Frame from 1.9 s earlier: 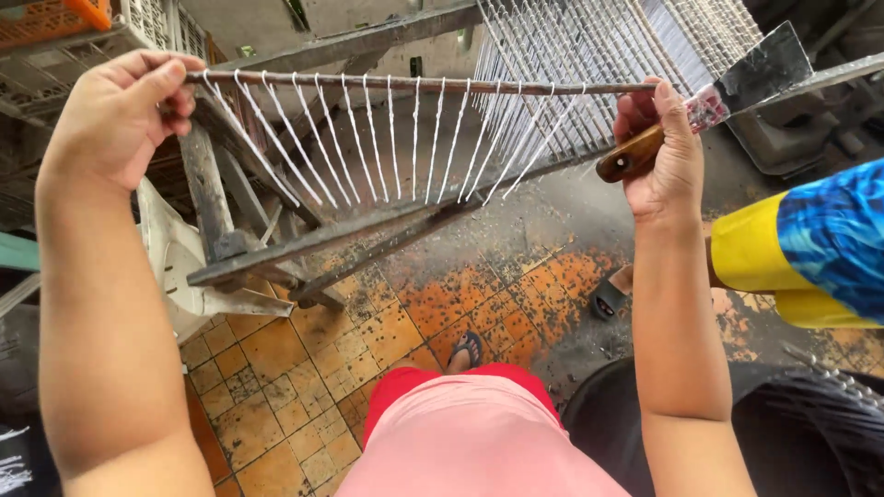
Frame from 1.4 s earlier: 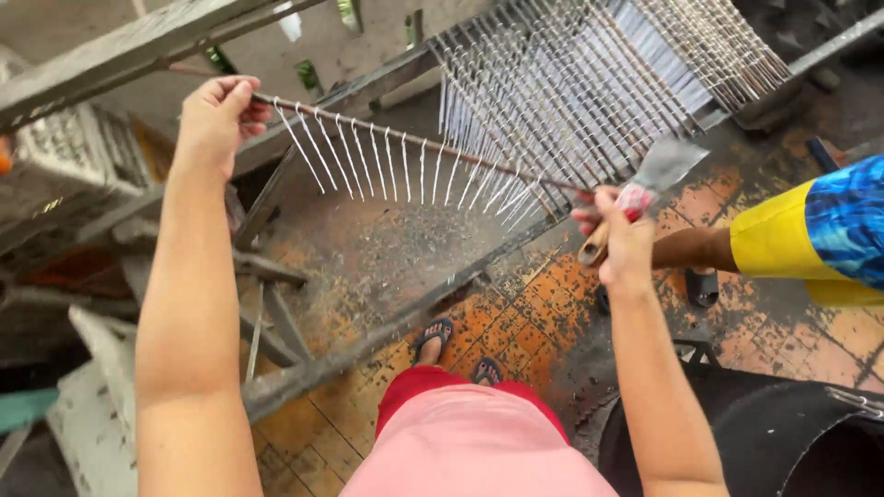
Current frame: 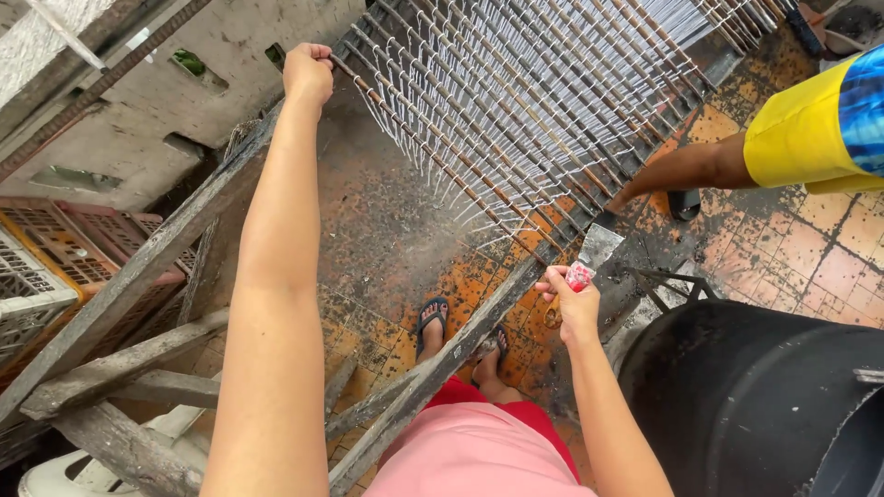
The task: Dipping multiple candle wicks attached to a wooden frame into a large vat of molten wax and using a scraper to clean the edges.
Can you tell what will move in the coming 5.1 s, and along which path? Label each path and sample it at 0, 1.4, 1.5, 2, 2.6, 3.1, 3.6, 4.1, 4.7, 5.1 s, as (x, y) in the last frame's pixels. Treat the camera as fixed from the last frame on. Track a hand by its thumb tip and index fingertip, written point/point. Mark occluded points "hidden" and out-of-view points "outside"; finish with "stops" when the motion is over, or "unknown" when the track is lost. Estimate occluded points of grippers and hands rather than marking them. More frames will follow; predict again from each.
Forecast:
wooden rod with white wicks: hidden outside outside outside outside outside (812, 491) (861, 490) (831, 482) outside
metal scraper with wooden handle: (583, 271) outside outside outside outside outside outside outside outside outside
left hand: (311, 72)/(329, 55) outside outside outside outside outside (779, 475)/(789, 475) (825, 479)/(830, 475) (799, 474)/(803, 468) outside

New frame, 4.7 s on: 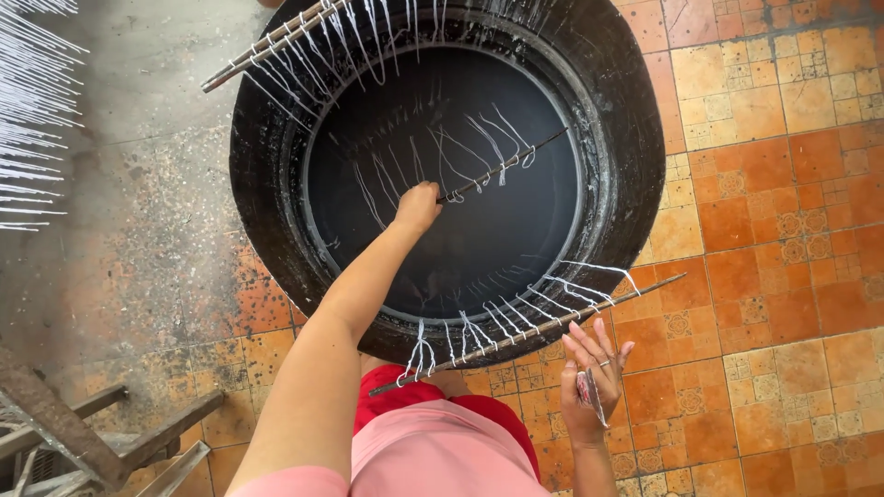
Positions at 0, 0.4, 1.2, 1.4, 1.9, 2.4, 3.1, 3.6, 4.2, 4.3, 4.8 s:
wooden rod with white wicks: (459, 192) (471, 190) (454, 169) (455, 163) (462, 179) (460, 178) (454, 173) (458, 177) (475, 177) (467, 190) (428, 235)
metal scraper with wooden handle: (588, 393) (591, 397) (594, 397) (594, 392) (593, 395) (589, 389) (589, 380) (593, 383) (675, 186) (647, 165) (592, 199)
left hand: (439, 208)/(435, 200) (448, 205)/(443, 200) (438, 183)/(434, 178) (435, 177)/(431, 174) (445, 191)/(442, 187) (441, 190)/(439, 187) (437, 185)/(434, 182) (440, 190)/(437, 187) (425, 187)/(424, 176) (414, 194)/(412, 183) (383, 239)/(379, 225)
right hand: (576, 361)/(562, 341) (579, 362)/(565, 343) (583, 367)/(570, 347) (581, 363)/(569, 344) (586, 361)/(575, 341) (577, 358)/(567, 344) (576, 353)/(568, 341) (581, 356)/(573, 343) (636, 206)/(637, 187) (617, 193)/(621, 172) (574, 219)/(581, 206)

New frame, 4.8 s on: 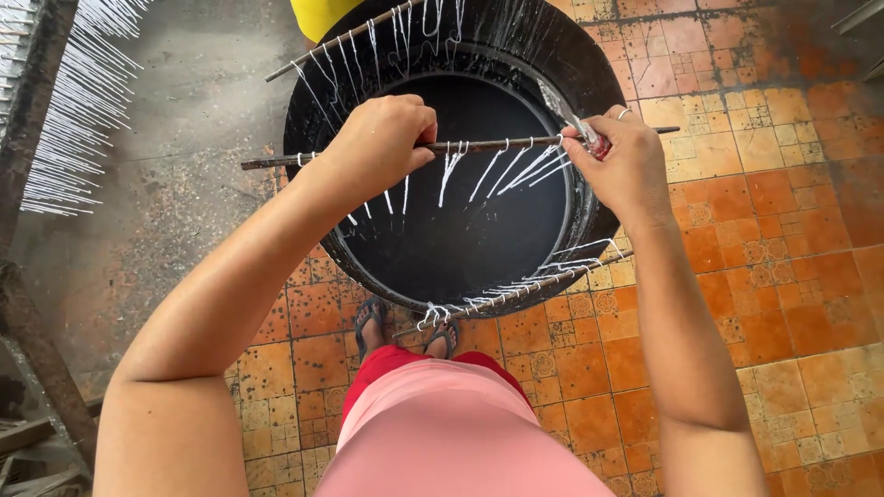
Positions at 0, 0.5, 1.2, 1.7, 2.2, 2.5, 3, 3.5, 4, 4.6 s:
wooden rod with white wicks: (461, 146) (456, 164) (463, 167) (479, 166) (472, 170) (476, 174) (482, 176) (480, 176) (484, 174) (487, 167)
metal scraper with wooden handle: (580, 127) (568, 140) (554, 150) (558, 154) (557, 157) (557, 159) (563, 165) (570, 165) (571, 165) (572, 155)
left hand: (425, 154)/(423, 142) (422, 171)/(422, 157) (422, 174)/(421, 163) (471, 172)/(473, 165) (451, 158)/(447, 151) (427, 169)/(426, 162) (405, 175)/(403, 164) (339, 180)/(342, 167) (384, 175)/(383, 159) (354, 161)/(358, 147)
right hand: (567, 144)/(572, 133) (560, 155)/(570, 147) (551, 175)/(554, 153) (552, 180)/(554, 163) (550, 185)/(552, 169) (550, 186)/(551, 171) (553, 191)/(553, 175) (556, 194)/(558, 180) (559, 191)/(560, 176) (561, 183)/(563, 168)

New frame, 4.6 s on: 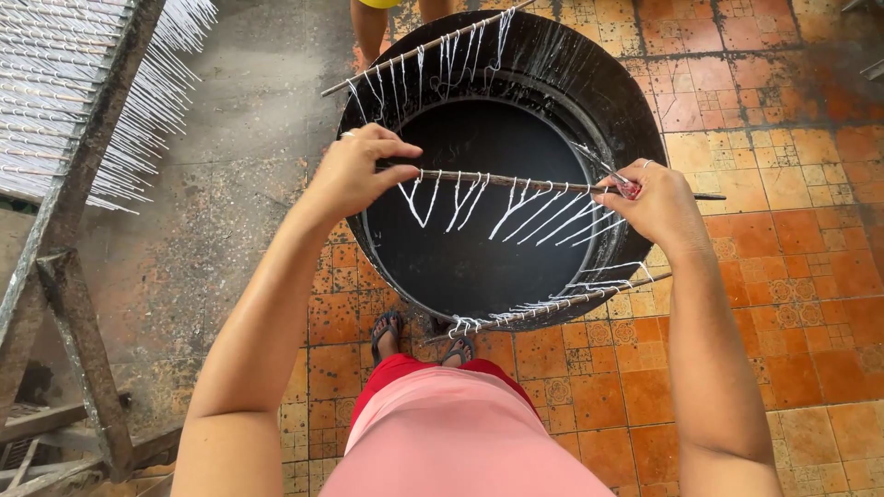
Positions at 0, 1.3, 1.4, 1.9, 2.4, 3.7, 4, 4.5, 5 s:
wooden rod with white wicks: (533, 184) (546, 140) (550, 131) (563, 74) (559, 86) (578, 77) (574, 79) (587, 79) (586, 75)
metal scraper with wooden handle: (613, 177) (588, 194) (579, 201) (547, 217) (561, 157) (520, 195) (511, 207) (523, 184) (592, 189)
left hand: (412, 170)/(416, 159) (355, 144)/(364, 152) (351, 142)/(360, 148) (346, 100)/(355, 109) (355, 116)/(364, 126) (363, 109)/(373, 122) (361, 114)/(372, 126) (369, 118)/(380, 129) (362, 114)/(372, 127)
right hand: (601, 203)/(603, 189) (576, 213)/(579, 216) (567, 218)/(569, 223) (551, 231)/(557, 240) (555, 174)/(558, 178) (523, 211)/(532, 220) (519, 225)/(529, 232) (524, 197)/(532, 205) (576, 201)/(583, 210)

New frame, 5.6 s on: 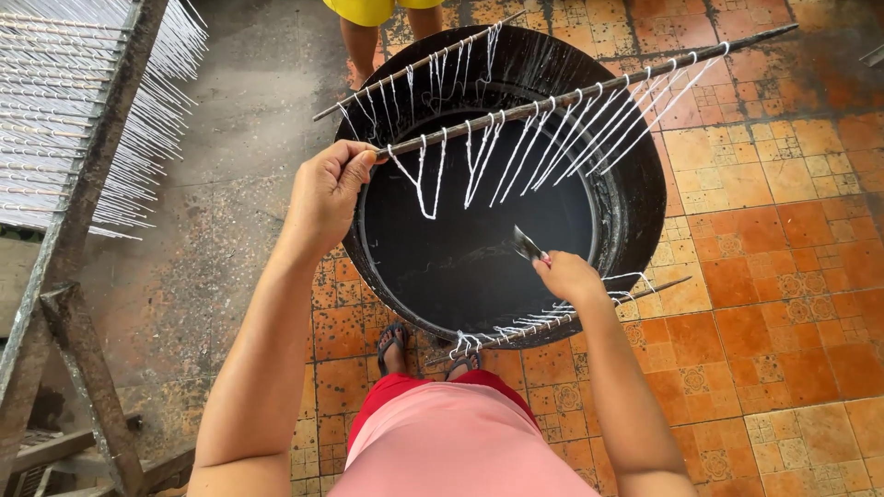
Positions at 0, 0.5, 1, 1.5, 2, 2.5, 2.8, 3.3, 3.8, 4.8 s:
wooden rod with white wicks: (577, 95) (589, 92) (598, 87) (610, 83) (597, 96) (590, 110) (592, 110) (588, 99) (597, 82) (609, 77)
metal scraper with wooden handle: (533, 250) (493, 197) (512, 194) (485, 223) (577, 124) (569, 122) (553, 126) (513, 181) (455, 208) (473, 208)
left hand: (368, 151)/(378, 164) (378, 151)/(390, 167) (390, 145)/(402, 158) (401, 137)/(410, 155) (401, 145)/(408, 164) (404, 151)/(412, 164) (403, 150)/(411, 163) (400, 150)/(411, 161) (401, 142)/(413, 154) (404, 139)/(416, 150)
right hand: (536, 258)/(549, 270) (496, 211)/(507, 222) (506, 213)/(516, 219) (490, 238)/(502, 243) (534, 139)/(538, 124) (545, 128)/(544, 122) (533, 128)/(536, 128) (501, 193)/(514, 185) (456, 220)/(470, 219) (476, 223)/(486, 223)

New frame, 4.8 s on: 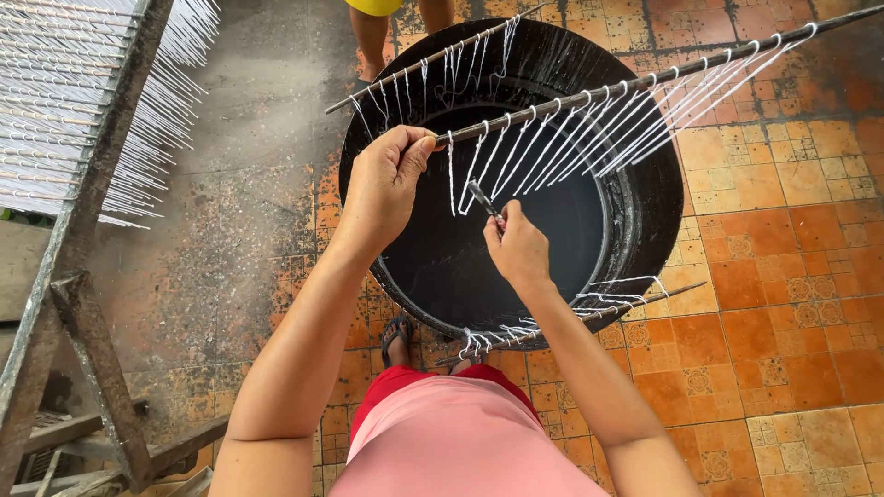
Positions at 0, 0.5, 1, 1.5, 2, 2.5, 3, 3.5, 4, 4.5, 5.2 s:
wooden rod with white wicks: (646, 80) (641, 75) (646, 76) (583, 72) (118, 172) outside outside outside outside outside outside
metal scraper with wooden handle: (489, 207) (502, 239) (504, 206) (532, 271) (480, 151) (43, 141) outside outside (59, 210) (60, 210) (164, 284)
left hand: (428, 138)/(440, 149) (421, 134)/(436, 144) (420, 136)/(433, 147) (340, 154)/(355, 162) outside outside outside outside outside outside outside
right hand: (492, 222)/(502, 223) (508, 255)/(520, 255) (509, 228)/(519, 229) (533, 301)/(550, 301) (437, 112)/(448, 92) outside outside outside (38, 205)/(55, 206) (41, 205)/(59, 205) (150, 269)/(164, 269)

